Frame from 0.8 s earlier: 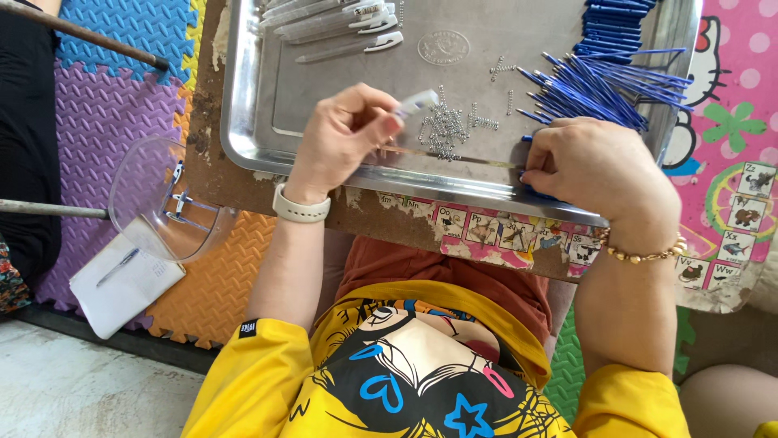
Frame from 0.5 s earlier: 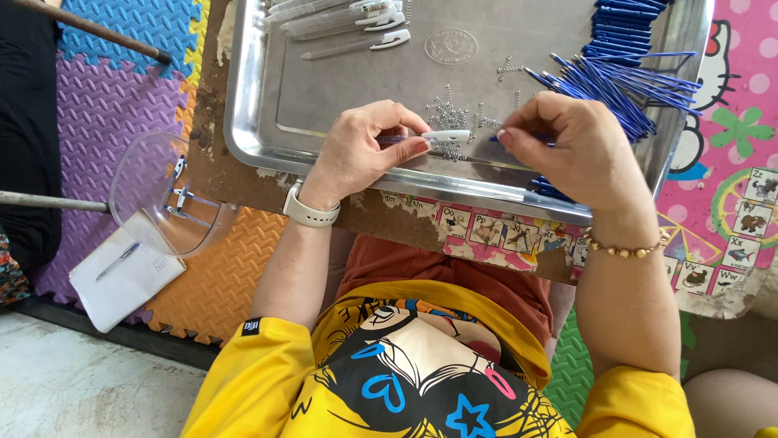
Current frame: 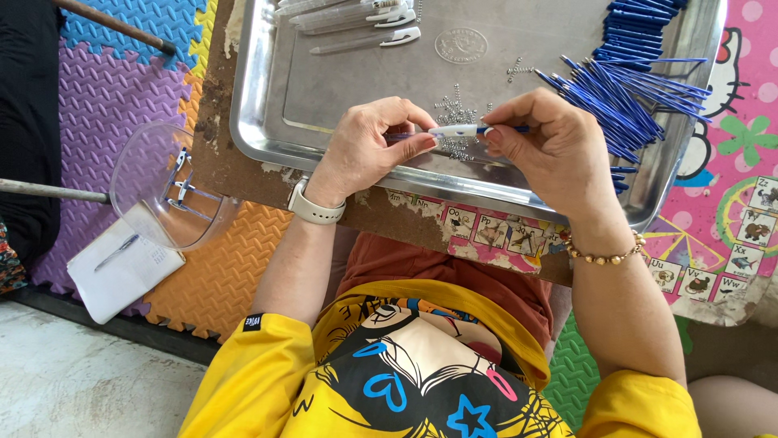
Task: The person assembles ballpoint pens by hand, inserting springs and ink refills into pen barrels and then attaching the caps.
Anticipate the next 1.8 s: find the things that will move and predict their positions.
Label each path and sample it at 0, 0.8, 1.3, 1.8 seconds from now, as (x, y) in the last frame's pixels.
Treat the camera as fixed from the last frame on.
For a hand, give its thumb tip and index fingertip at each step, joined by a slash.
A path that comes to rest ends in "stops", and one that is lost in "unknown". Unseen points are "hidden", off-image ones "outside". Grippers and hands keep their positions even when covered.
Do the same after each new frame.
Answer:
blue pen insert: (501, 129) (480, 123) hidden hidden
right hand: (487, 132)/(491, 123) (479, 128)/(480, 119) (468, 129)/(474, 120) (467, 132)/(473, 124)

